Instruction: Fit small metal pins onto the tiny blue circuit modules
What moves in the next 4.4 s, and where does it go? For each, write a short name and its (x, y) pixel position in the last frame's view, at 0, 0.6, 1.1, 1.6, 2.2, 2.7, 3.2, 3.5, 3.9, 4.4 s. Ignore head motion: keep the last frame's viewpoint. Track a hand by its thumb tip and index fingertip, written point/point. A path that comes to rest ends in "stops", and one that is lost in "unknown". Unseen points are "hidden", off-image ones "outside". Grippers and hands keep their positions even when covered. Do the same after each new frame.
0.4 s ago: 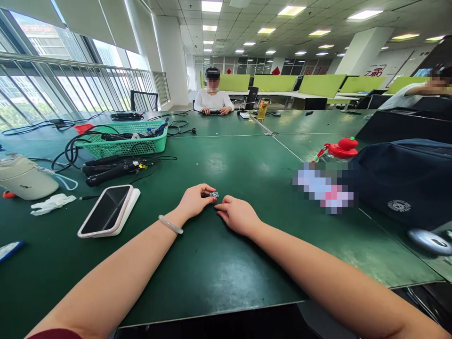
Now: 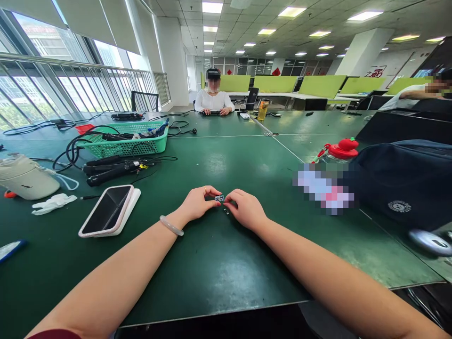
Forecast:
small metal pin: (225, 209) (225, 209) (225, 209) (225, 209) (227, 208) (229, 207) (230, 206) (231, 206) (228, 198) hidden
right hand: (225, 204)/(226, 204) (225, 201)/(226, 205) (229, 202)/(227, 200) (229, 209)/(230, 211) (227, 212)/(228, 213) (235, 204)/(234, 207) (236, 205)/(235, 207) (236, 204)/(236, 206) (232, 197)/(232, 199) (227, 200)/(226, 202)

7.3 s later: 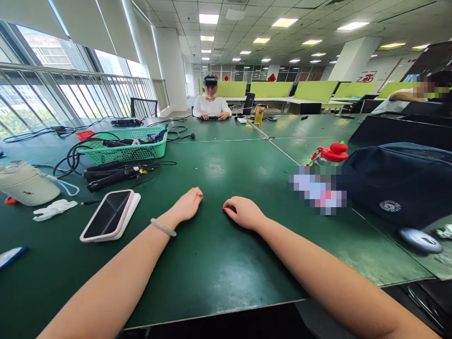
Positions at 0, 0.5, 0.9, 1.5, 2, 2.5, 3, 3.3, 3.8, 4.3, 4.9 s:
left hand: (201, 195)/(202, 199) (224, 200)/(223, 207) (217, 197)/(221, 199) (224, 207)/(225, 197) (224, 207)/(226, 196) (224, 205)/(227, 196) (225, 206)/(229, 197) (224, 206)/(229, 198) (222, 208)/(229, 197) (219, 202)/(221, 196) (222, 207)/(221, 200)
right hand: (226, 209)/(225, 210) (229, 206)/(226, 206) (230, 219)/(229, 219) (232, 201)/(226, 200) (227, 200)/(226, 200) (227, 200)/(227, 200) (228, 200)/(229, 203) (226, 202)/(227, 204) (226, 203)/(226, 206) (229, 206)/(229, 207) (226, 202)/(225, 204)

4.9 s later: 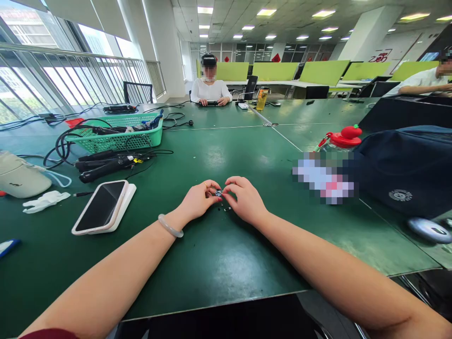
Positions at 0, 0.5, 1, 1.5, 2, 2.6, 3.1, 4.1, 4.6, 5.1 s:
right hand: (225, 194)/(223, 195) (224, 194)/(223, 197) (225, 196)/(223, 198) (223, 205)/(222, 205) (226, 203)/(226, 204) (225, 195)/(224, 199) (225, 199)/(226, 199) (221, 209)/(219, 206) (222, 206)/(222, 208) (227, 191)/(226, 193)

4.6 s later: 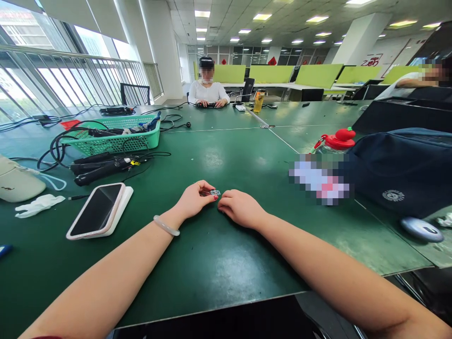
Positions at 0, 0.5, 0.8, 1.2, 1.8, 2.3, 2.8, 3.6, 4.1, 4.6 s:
right hand: (220, 208)/(220, 210) (225, 193)/(224, 195) (225, 193)/(224, 194) (227, 193)/(224, 194) (226, 194)/(223, 196) (226, 196)/(223, 196) (224, 197)/(220, 197) (226, 213)/(224, 209) (224, 215)/(225, 215) (231, 205)/(231, 207)

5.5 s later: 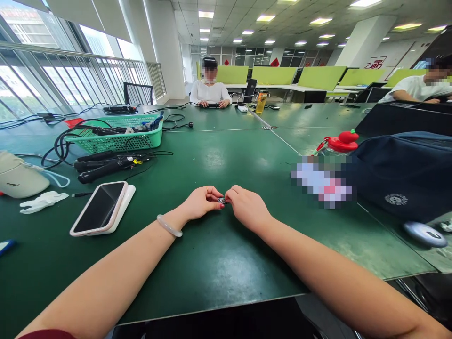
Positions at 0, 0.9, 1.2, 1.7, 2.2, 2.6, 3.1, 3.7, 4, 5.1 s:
left hand: (225, 208)/(220, 198) (225, 195)/(226, 192) (218, 196)/(219, 191) unknown
right hand: (229, 198)/(229, 201) (217, 201)/(222, 197) (218, 200)/(223, 195) (232, 191)/(233, 192) (234, 193)/(232, 194) (233, 193)/(231, 194) (228, 199)/(226, 198) (227, 199)/(224, 195) (230, 204)/(225, 201) (228, 201)/(230, 203)

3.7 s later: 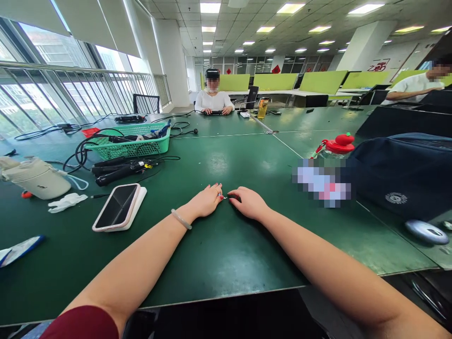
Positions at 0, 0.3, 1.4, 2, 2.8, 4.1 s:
tiny blue circuit module: hidden hidden (220, 193) (226, 196) (229, 198) (226, 194)
left hand: (223, 197)/(224, 197) (224, 193)/(222, 198) (220, 198)/(226, 188) (225, 201)/(229, 189) (227, 202)/(235, 191) (225, 197)/(230, 190)
right hand: (231, 199)/(228, 196) (234, 204)/(230, 202) (232, 201)/(234, 203) (230, 197)/(233, 199) (233, 201)/(235, 195) (234, 197)/(230, 178)

